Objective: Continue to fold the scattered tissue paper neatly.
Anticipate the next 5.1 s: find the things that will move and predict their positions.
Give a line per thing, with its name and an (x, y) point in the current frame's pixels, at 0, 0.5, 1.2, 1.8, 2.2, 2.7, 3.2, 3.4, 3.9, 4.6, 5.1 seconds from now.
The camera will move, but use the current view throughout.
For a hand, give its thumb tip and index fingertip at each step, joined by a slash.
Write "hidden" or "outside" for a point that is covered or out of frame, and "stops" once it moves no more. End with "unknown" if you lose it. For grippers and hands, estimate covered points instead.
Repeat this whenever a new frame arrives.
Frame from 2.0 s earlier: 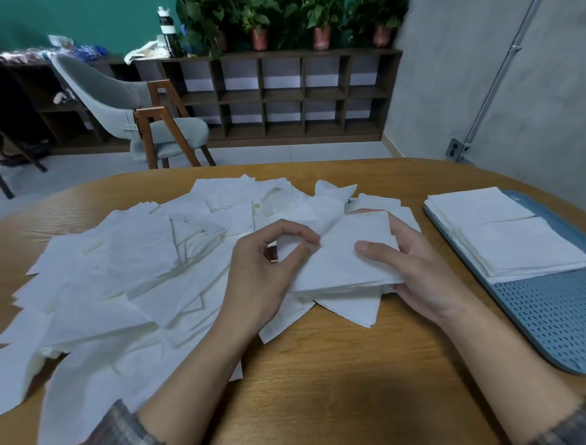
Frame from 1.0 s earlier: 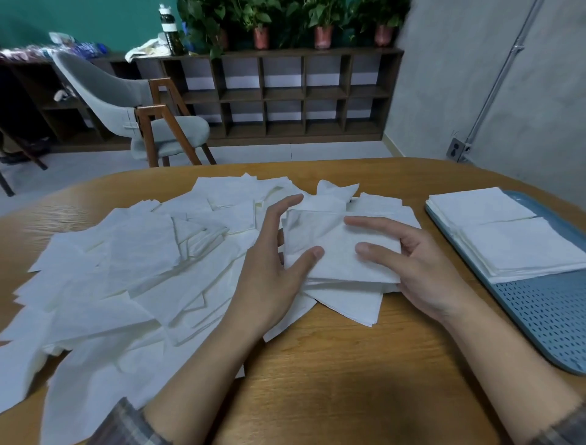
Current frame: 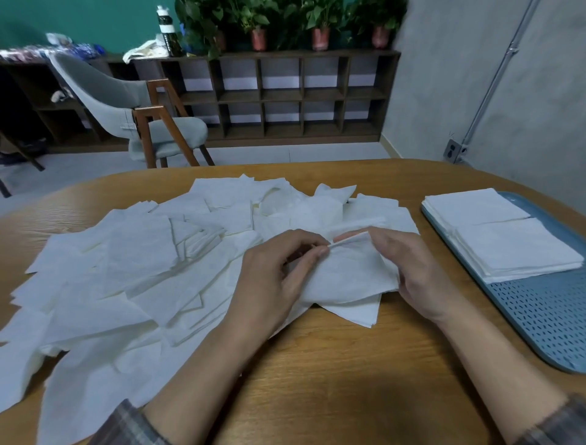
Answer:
stack of folded white tissues: (353, 231) (337, 257) (338, 255) (350, 244) (350, 244) (347, 231) (340, 251) (340, 254) (345, 250) (353, 239) (353, 237)
white tissue: (348, 271) (334, 268) hidden hidden hidden hidden hidden hidden hidden hidden hidden
white tissue: (357, 313) (357, 313) (357, 313) (359, 299) (355, 289) (347, 266) (339, 256) (338, 257) hidden hidden hidden
white tissue: hidden hidden hidden hidden (356, 305) (356, 305) (356, 305) (356, 305) (356, 305) (356, 297) (348, 275)
left hand: (319, 248)/(324, 249) (316, 246)/(307, 220) (314, 241)/(300, 208) (353, 319)/(348, 306) (340, 281)/(342, 286) (318, 246)/(323, 249) (318, 248)/(304, 213) (316, 247)/(302, 213) (316, 237)/(296, 202) (341, 299)/(340, 281) (329, 261)/(330, 264)
right hand: (365, 235)/(341, 245) (345, 255)/(335, 221) (352, 235)/(373, 182) (364, 242)/(355, 225) (367, 241)/(354, 226) (358, 239)/(344, 242) (359, 242)/(348, 217) (349, 245)/(348, 208) (355, 238)/(382, 175) (366, 237)/(359, 219) (369, 240)/(352, 228)

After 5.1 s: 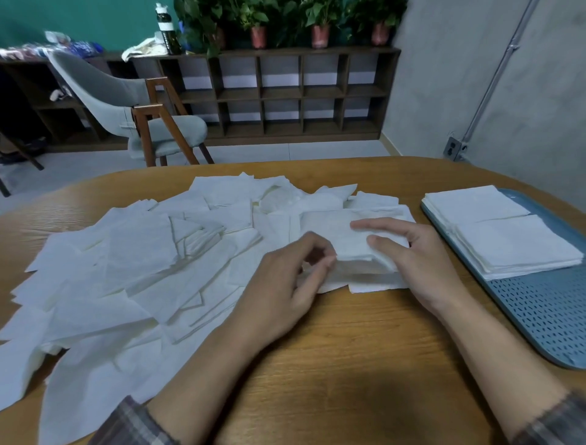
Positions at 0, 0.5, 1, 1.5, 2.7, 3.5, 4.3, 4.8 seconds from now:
stack of folded white tissues: (353, 235) (345, 233) (337, 253) (347, 240) (358, 229) (339, 221) (339, 252) (332, 247)
white tissue: (348, 272) (339, 262) (335, 256) hidden hidden hidden hidden hidden
white tissue: hidden hidden hidden (317, 288) (321, 271) (348, 260) (335, 268) (332, 266)
left hand: (329, 258)/(330, 262) (327, 250)/(322, 229) (314, 240)/(296, 208) (315, 228)/(291, 196) (331, 270)/(325, 273) (346, 262)/(339, 246) (308, 246)/(322, 239) (309, 233)/(296, 208)
right hand: (369, 238)/(352, 226) (352, 241)/(355, 231) (356, 244)/(348, 206) (360, 235)/(383, 172) (372, 235)/(361, 216) (358, 239)/(351, 239) (347, 254)/(335, 221) (353, 236)/(345, 198)

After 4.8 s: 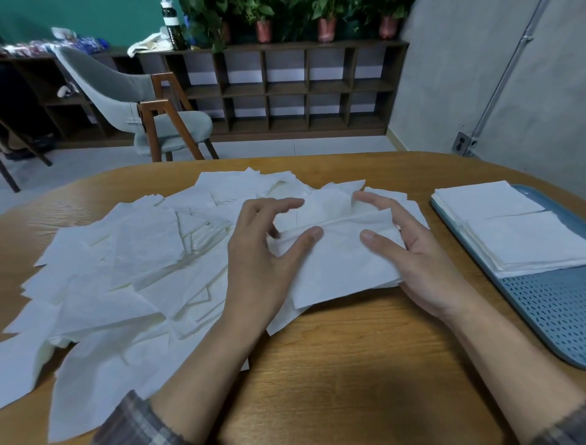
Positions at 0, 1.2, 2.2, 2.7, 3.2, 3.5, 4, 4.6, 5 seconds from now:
stack of folded white tissues: (341, 243) (363, 223) (357, 210) (344, 244) (346, 233) (358, 226) (376, 213) (371, 218) (361, 229)
white tissue: (382, 280) (382, 280) (358, 254) (343, 246) hidden hidden hidden hidden hidden
white tissue: hidden hidden hidden hidden (372, 271) (372, 271) (372, 271) (376, 269) (362, 249)
left hand: (318, 228)/(304, 203) (368, 304)/(379, 284) (316, 232)/(325, 229) (316, 232)/(302, 206) (319, 232)/(292, 194) (328, 244)/(307, 210) (352, 279)/(358, 269) (355, 274)/(352, 274) (317, 230)/(322, 230)
right hand: (362, 232)/(355, 193) (380, 225)/(370, 209) (403, 202)/(361, 218) (365, 231)/(356, 206) (379, 226)/(374, 186) (373, 233)/(366, 215) (391, 221)/(384, 205) (385, 225)/(376, 211) (407, 199)/(362, 216)

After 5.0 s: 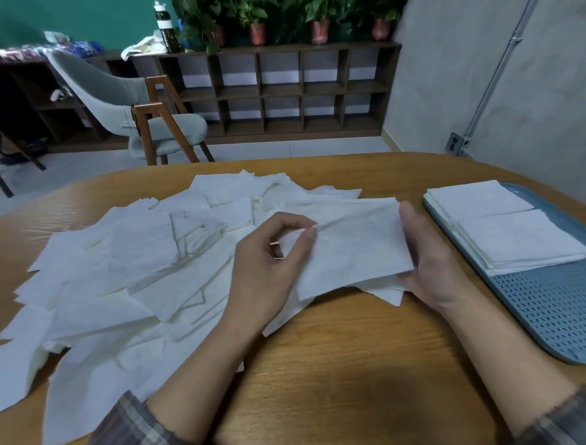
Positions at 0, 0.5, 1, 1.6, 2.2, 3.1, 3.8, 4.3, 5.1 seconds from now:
stack of folded white tissues: (353, 229) (333, 247) (333, 232) (364, 216) (352, 230) (329, 249) (328, 247) (356, 218) (359, 225)
white tissue: (353, 250) (329, 251) hidden hidden hidden hidden hidden hidden hidden
white tissue: hidden hidden (359, 272) (359, 272) (364, 279) (325, 253) hidden hidden hidden
left hand: (309, 231)/(314, 231) (302, 225)/(297, 214) (307, 231)/(282, 191) (333, 272)/(337, 260) (335, 261)/(338, 262) (309, 228)/(303, 216) (312, 226)/(292, 201) (327, 240)/(289, 193) (323, 267)/(320, 267)
right hand: (397, 199)/(354, 217) (351, 239)/(342, 224) (358, 228)/(373, 179) (377, 223)/(369, 206) (372, 227)/(354, 221) (352, 235)/(337, 209) (376, 249)/(348, 221) (369, 226)/(361, 212) (371, 230)/(359, 220)

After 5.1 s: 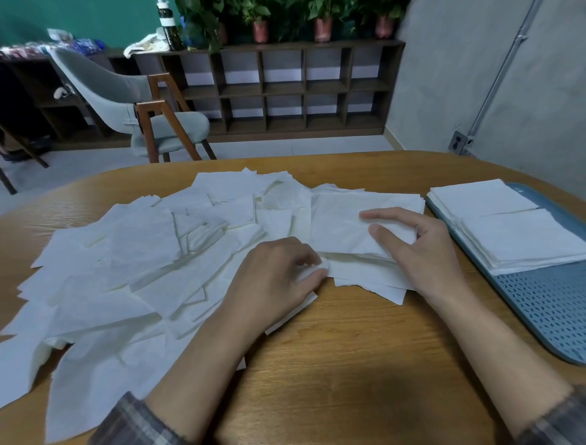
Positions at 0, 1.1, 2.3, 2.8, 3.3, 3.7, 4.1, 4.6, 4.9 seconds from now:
stack of folded white tissues: (362, 223) (365, 205) (350, 233) (351, 233) (345, 224) (334, 249) (334, 249) (333, 238) (343, 238)
white tissue: (313, 271) (320, 266) (336, 259) (347, 275) (345, 270) (330, 258) (333, 251) hidden hidden
left hand: (325, 265)/(322, 266) (300, 225)/(307, 243) (275, 206)/(288, 214) (325, 253)/(325, 250) (328, 253)/(326, 250) (316, 235)/(311, 232) (319, 233)/(301, 205) (307, 228)/(283, 189) (323, 237)/(295, 187)
right hand: (373, 228)/(362, 218) (374, 226)/(363, 213) (406, 195)/(342, 221) (396, 193)/(349, 230) (377, 217)/(340, 231) (347, 241)/(332, 215) (356, 222)/(349, 184) (363, 217)/(366, 181) (360, 237)/(350, 222)

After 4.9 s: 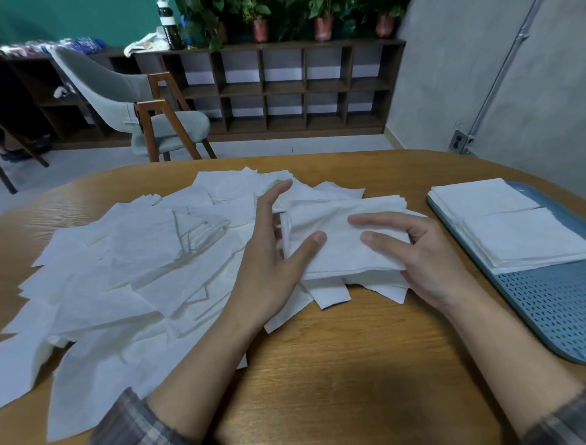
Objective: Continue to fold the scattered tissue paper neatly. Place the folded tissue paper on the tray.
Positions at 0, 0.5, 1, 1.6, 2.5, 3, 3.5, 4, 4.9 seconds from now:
stack of folded white tissues: (344, 237) (357, 229) (371, 215) (361, 231) (343, 238) (340, 243) (340, 246) (340, 250) outside
white tissue: (327, 291) (323, 284) (333, 255) (335, 234) (340, 235) hidden hidden hidden hidden
left hand: (324, 235)/(296, 186) (339, 277)/(326, 282) (330, 246)/(334, 258) (283, 213)/(297, 217) (313, 228)/(288, 200) (317, 235)/(296, 187) (303, 235)/(327, 230) (329, 254)/(325, 218) (563, 283)/(556, 253)
right hand: (361, 236)/(351, 221) (373, 229)/(359, 215) (385, 220)/(373, 206) (423, 191)/(354, 217) (363, 221)/(356, 186) (355, 229)/(376, 172) (349, 256)/(344, 221) (350, 258)/(347, 225) outside

